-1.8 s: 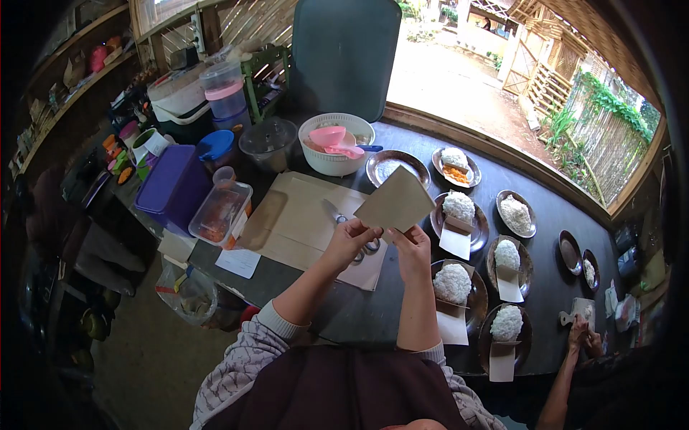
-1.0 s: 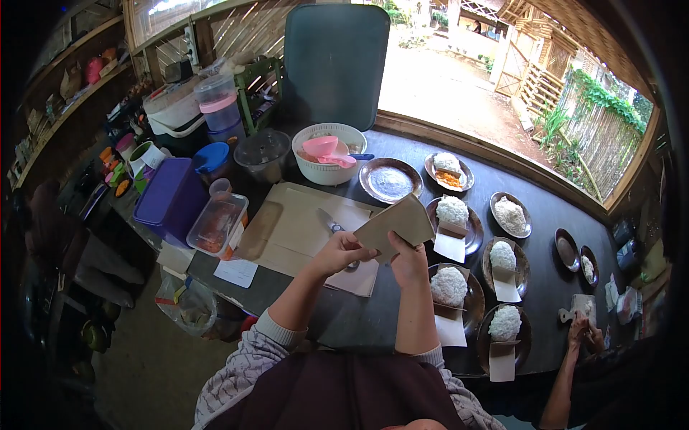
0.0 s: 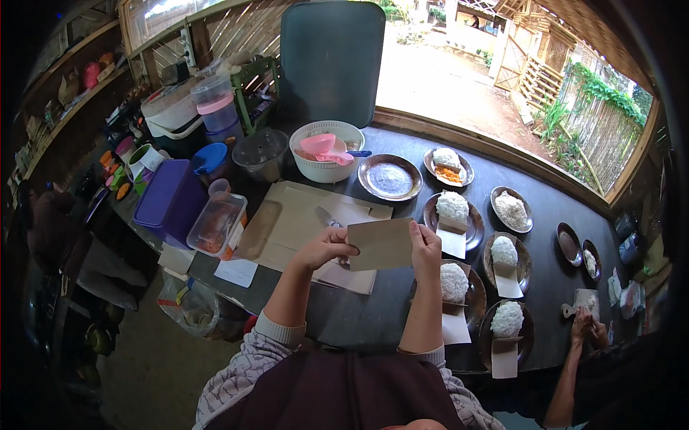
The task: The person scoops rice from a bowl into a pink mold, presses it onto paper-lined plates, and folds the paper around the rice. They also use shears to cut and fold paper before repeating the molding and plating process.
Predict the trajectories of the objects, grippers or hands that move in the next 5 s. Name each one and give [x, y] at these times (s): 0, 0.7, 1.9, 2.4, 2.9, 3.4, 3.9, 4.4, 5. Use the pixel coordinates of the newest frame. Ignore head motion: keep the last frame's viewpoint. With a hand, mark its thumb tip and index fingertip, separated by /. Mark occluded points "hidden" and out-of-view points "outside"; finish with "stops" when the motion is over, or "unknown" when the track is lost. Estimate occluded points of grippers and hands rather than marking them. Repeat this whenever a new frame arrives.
folded brown paper strip: [381, 244] [372, 248] [367, 247] [367, 256] [355, 270] [351, 277] [340, 267] [347, 267] [354, 270]
left hand: [354, 250]/[360, 244] [345, 250]/[341, 249] [356, 237]/[340, 249] [353, 236]/[355, 246] [362, 242]/[354, 255] [362, 239]/[362, 243] [343, 227]/[343, 233] [351, 224]/[349, 229] [354, 229]/[352, 239]
right hand: [412, 221]/[404, 232] [403, 223]/[399, 229] [399, 221]/[397, 231] [393, 225]/[389, 232] [370, 243]/[374, 246] [368, 248]/[373, 249] [371, 249]/[374, 252] [372, 236]/[371, 236] [371, 242]/[371, 241]

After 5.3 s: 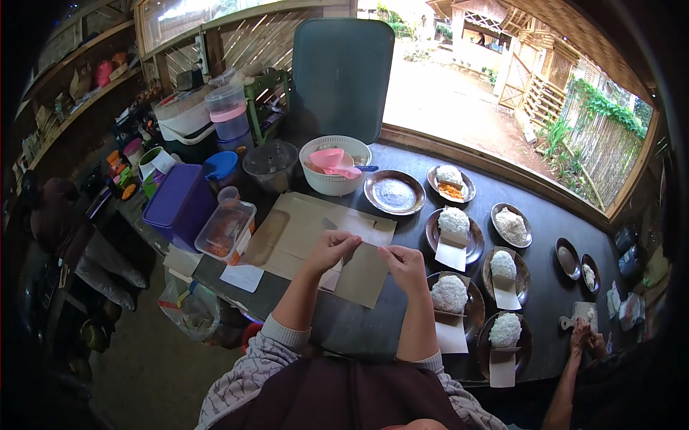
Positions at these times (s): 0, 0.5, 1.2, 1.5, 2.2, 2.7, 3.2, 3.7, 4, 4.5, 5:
folded brown paper strip: [362, 275] [365, 272] [358, 257] [357, 251] [355, 249] [365, 260] [370, 259] [379, 244] stops
left hand: [359, 236]/[359, 247] [355, 234]/[353, 243] [354, 234]/[357, 240] [354, 230]/[358, 237] [350, 227]/[356, 233] [363, 243]/[364, 249] [359, 238]/[360, 250] [362, 235]/[370, 245] [372, 243]/[372, 253] [372, 238]/[372, 246] [369, 240]/[371, 241]
right hand: [381, 247]/[380, 249] [385, 240]/[383, 249] [384, 251]/[384, 228] [383, 257]/[377, 232] [376, 263]/[368, 246] [384, 264]/[371, 244] [376, 253]/[375, 246] [380, 243]/[381, 238] [384, 241]/[389, 238] [382, 244]/[381, 242] [383, 243]/[381, 243]

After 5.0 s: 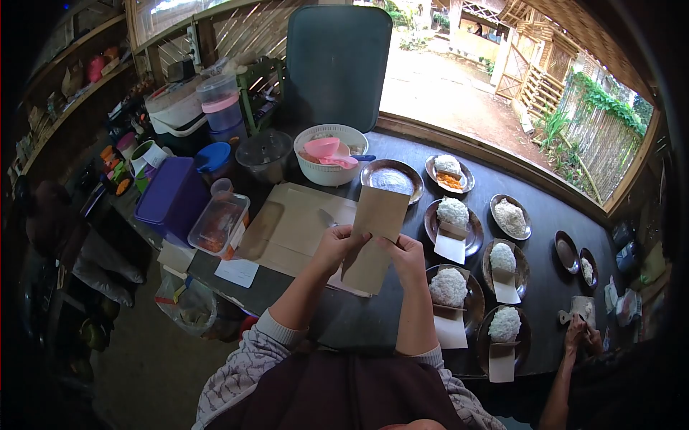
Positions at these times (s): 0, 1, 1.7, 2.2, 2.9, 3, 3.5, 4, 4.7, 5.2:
folded brown paper strip: [376, 238] [376, 243] [367, 240] [364, 237] [364, 239] [365, 239] [370, 241] [370, 243] [370, 223] [367, 234]
left hand: [366, 233]/[368, 233] [368, 239]/[369, 241] [358, 232]/[358, 235] [364, 234]/[363, 235] [366, 241]/[363, 243] [366, 239]/[364, 240] [361, 239]/[364, 242] [358, 237]/[357, 246] [360, 228]/[367, 229] [354, 226]/[360, 222]
right hand: [381, 236]/[379, 235] [374, 245]/[372, 242] [375, 244]/[372, 242] [372, 243]/[374, 246] [374, 244]/[372, 243] [375, 243]/[374, 243] [382, 241]/[382, 243] [384, 239]/[386, 245] [373, 248]/[372, 229] [379, 253]/[372, 231]

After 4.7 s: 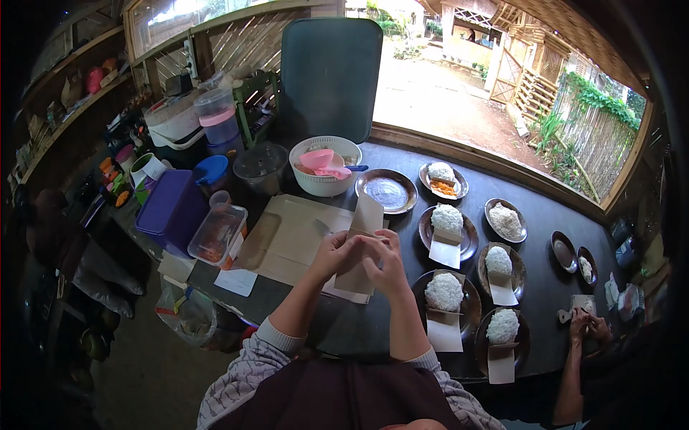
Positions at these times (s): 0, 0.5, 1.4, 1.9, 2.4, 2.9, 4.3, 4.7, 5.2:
left hand: [354, 236]/[361, 237] [348, 234]/[355, 230] [355, 239]/[363, 236] [355, 233]/[369, 234] [366, 246]/[369, 239] [364, 243]/[368, 240] [362, 248]/[364, 240] [362, 242]/[365, 245] [359, 238]/[362, 247]
right hand: [367, 255]/[366, 237] [374, 260]/[366, 239] [369, 252]/[371, 243] [375, 243]/[377, 238] [374, 242]/[376, 238] [381, 239]/[394, 223] [378, 243]/[378, 241] stops

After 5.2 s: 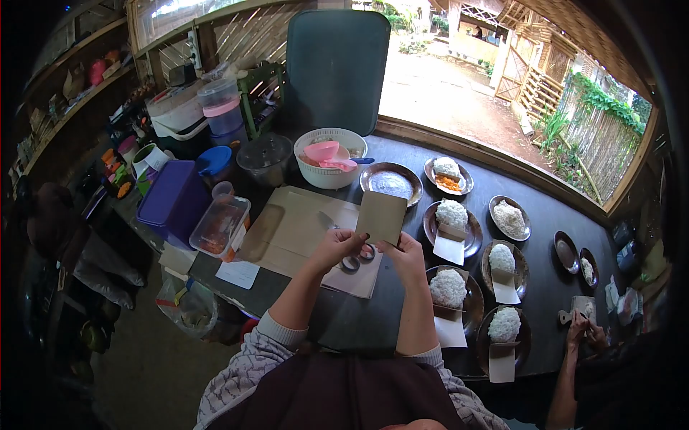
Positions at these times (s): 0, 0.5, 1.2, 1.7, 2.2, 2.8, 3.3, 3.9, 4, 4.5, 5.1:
folded brown paper strip: [381, 218] [381, 217] [389, 222] [383, 223] [379, 221] [362, 218] stops
left hand: [364, 232]/[367, 241] [366, 232]/[367, 242] [368, 237]/[370, 245] [368, 240]/[372, 245] [365, 241]/[368, 242] [371, 245]/[372, 244] stops
right hand: [381, 239]/[382, 235] [381, 239]/[382, 234] [376, 242]/[373, 245] [374, 245]/[372, 246] [374, 246]/[373, 250] [377, 236]/[373, 238] [381, 233]/[377, 238] [386, 232]/[378, 235] [388, 231]/[379, 235] [397, 228]/[382, 227] [379, 233]/[371, 241]

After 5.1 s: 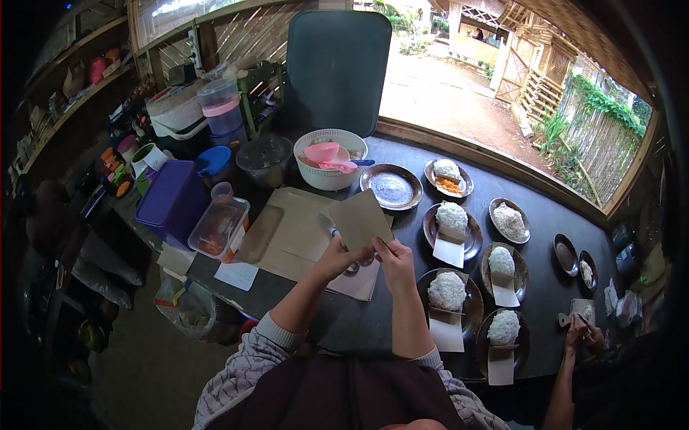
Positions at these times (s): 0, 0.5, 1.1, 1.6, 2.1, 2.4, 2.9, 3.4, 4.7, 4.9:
folded brown paper strip: [361, 220] [363, 221] [369, 216] [363, 220] [365, 226] [370, 239] [368, 239] [372, 229] [345, 220] [323, 239]
left hand: [370, 246]/[373, 246] [374, 244]/[371, 250] [371, 242]/[372, 253] [373, 246]/[369, 260] [376, 254]/[370, 266] [372, 269]/[367, 278] [363, 268]/[369, 270] [364, 246]/[365, 246] [334, 219]/[338, 219] [327, 223]/[338, 230]
right hand: [378, 236]/[371, 244] [380, 235]/[375, 244] [380, 236]/[374, 243] [386, 231]/[378, 243] [400, 229]/[390, 240] [418, 228]/[405, 233] [377, 243]/[374, 243] [371, 253]/[369, 246] [394, 215]/[388, 220] [402, 200]/[402, 201]

